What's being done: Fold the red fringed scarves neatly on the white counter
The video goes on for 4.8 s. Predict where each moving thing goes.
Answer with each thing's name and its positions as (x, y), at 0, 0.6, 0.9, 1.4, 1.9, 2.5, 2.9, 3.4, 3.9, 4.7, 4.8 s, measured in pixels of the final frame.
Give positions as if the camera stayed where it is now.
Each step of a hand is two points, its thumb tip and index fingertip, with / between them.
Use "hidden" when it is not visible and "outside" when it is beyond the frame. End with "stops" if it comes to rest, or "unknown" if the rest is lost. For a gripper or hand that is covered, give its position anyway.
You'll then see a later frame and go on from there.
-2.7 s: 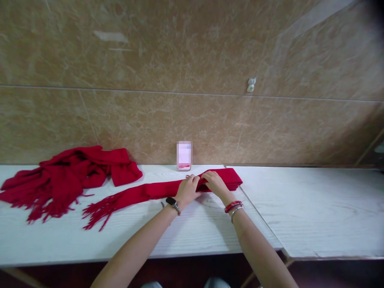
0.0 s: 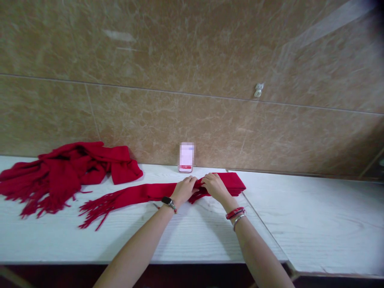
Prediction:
long red fringed scarf: (170, 190) (167, 191) (159, 190) (157, 191) (158, 191) (157, 191) (182, 190) (178, 189) (177, 192) (167, 191) (167, 191)
left hand: (198, 188)/(197, 183) (193, 186)/(194, 186) (185, 186)/(189, 185) (182, 189)/(183, 193) (187, 191)/(188, 190) (182, 191)/(186, 189) (172, 193)/(175, 192) (172, 193)/(171, 192) (172, 195)/(171, 195) (161, 191)/(164, 192) (161, 192)/(163, 192)
right hand: (202, 183)/(202, 186) (198, 187)/(198, 188) (199, 185)/(201, 188) (193, 190)/(194, 192) (196, 189)/(196, 192) (194, 188)/(195, 191) (195, 189)/(195, 192) (183, 193)/(184, 195) (181, 195)/(182, 196) (170, 194)/(171, 192) (169, 193)/(171, 193)

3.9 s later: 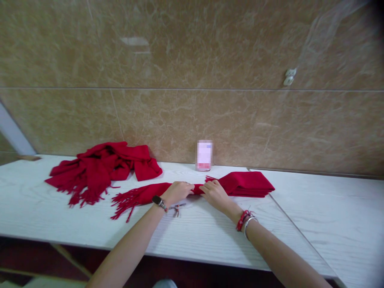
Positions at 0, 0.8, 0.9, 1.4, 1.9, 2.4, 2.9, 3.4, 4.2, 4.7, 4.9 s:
long red fringed scarf: (197, 190) (187, 188) (187, 188) (188, 187) (210, 187) (209, 189) (208, 191) (210, 191) (206, 193) stops
left hand: (193, 192)/(192, 192) (181, 187)/(184, 189) (181, 189)/(183, 189) (177, 187)/(178, 187) (174, 184)/(178, 183) (154, 194)/(156, 191) (146, 195)/(149, 192) (154, 202)/(164, 200) (155, 202)/(158, 201) (146, 207)/(149, 206) (146, 208)/(147, 205)
right hand: (201, 192)/(202, 193) (190, 191)/(191, 189) (189, 190)/(191, 190) (192, 189)/(192, 186) (186, 187)/(188, 189) (184, 191)/(185, 192) (183, 196)/(184, 196) (182, 196)/(184, 197) (175, 199)/(169, 197) (173, 201)/(170, 202) (172, 200)/(171, 201)

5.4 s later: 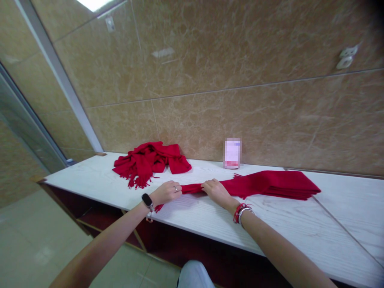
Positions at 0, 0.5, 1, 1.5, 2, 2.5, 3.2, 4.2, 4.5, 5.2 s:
left hand: (180, 193)/(177, 196) (179, 188)/(179, 190) (177, 193)/(180, 190) (179, 182)/(177, 181) (175, 184)/(175, 184) (175, 190)/(175, 187) (179, 187)/(185, 185) (155, 185)/(160, 184) (161, 186)/(162, 184) (174, 194)/(186, 190)
right hand: (202, 190)/(202, 189) (202, 192)/(203, 193) (202, 194)/(198, 190) (202, 194)/(198, 190) (202, 193)/(197, 190) (202, 194)/(197, 190) (203, 194)/(198, 190) (202, 194)/(198, 190) (202, 194)/(198, 190) (214, 191)/(206, 188)

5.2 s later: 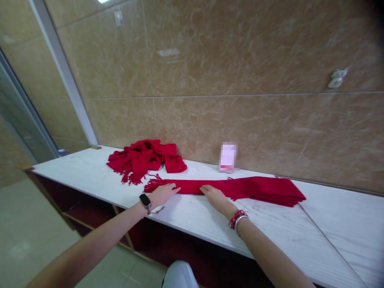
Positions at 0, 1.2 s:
long red fringed scarf: (226, 188) (214, 188)
left hand: (168, 192)/(180, 189) (213, 182)/(216, 177)
right hand: (207, 193)/(199, 190) (221, 194)/(220, 196)

